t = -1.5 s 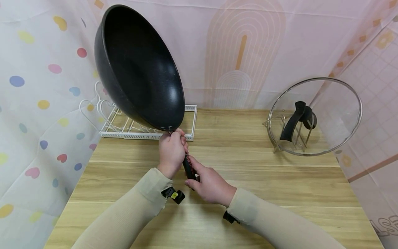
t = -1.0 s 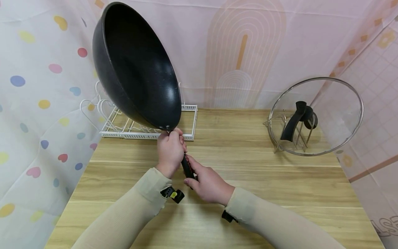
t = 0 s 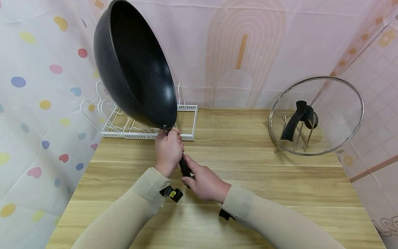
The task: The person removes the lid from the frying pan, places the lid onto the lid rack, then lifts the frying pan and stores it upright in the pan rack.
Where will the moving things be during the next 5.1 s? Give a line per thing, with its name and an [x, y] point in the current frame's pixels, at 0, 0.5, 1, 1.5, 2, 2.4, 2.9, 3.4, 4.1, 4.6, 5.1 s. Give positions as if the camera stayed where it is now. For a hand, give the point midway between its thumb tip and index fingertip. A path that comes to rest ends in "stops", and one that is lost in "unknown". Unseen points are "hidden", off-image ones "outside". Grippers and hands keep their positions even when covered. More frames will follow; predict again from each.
black frying pan: [136, 67] [137, 66] [138, 65] [136, 64] [137, 64] [138, 65] [141, 69] [144, 73] [149, 79] [151, 84] [153, 88]
left hand: [169, 130] [168, 130] [167, 130] [166, 130] [165, 130] [166, 131] [165, 134] [165, 135] [165, 138] [165, 139] [165, 141]
right hand: [172, 165] [169, 165] [168, 165] [167, 164] [166, 164] [164, 166] [164, 168] [164, 168] [163, 173] [164, 176] [164, 177]

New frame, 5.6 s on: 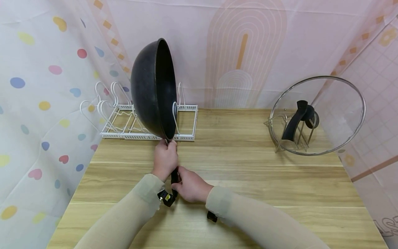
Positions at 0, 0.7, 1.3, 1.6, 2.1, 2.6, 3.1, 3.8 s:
black frying pan: [154, 91] [156, 94] [158, 97] [159, 97] [159, 99] stops

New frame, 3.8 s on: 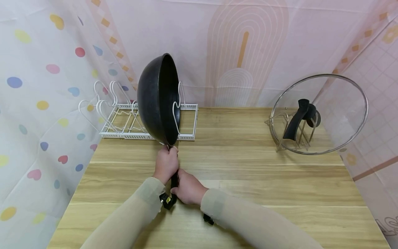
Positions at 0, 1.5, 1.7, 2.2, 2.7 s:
right hand: [165, 181] [169, 173] [175, 166] [194, 153] unknown

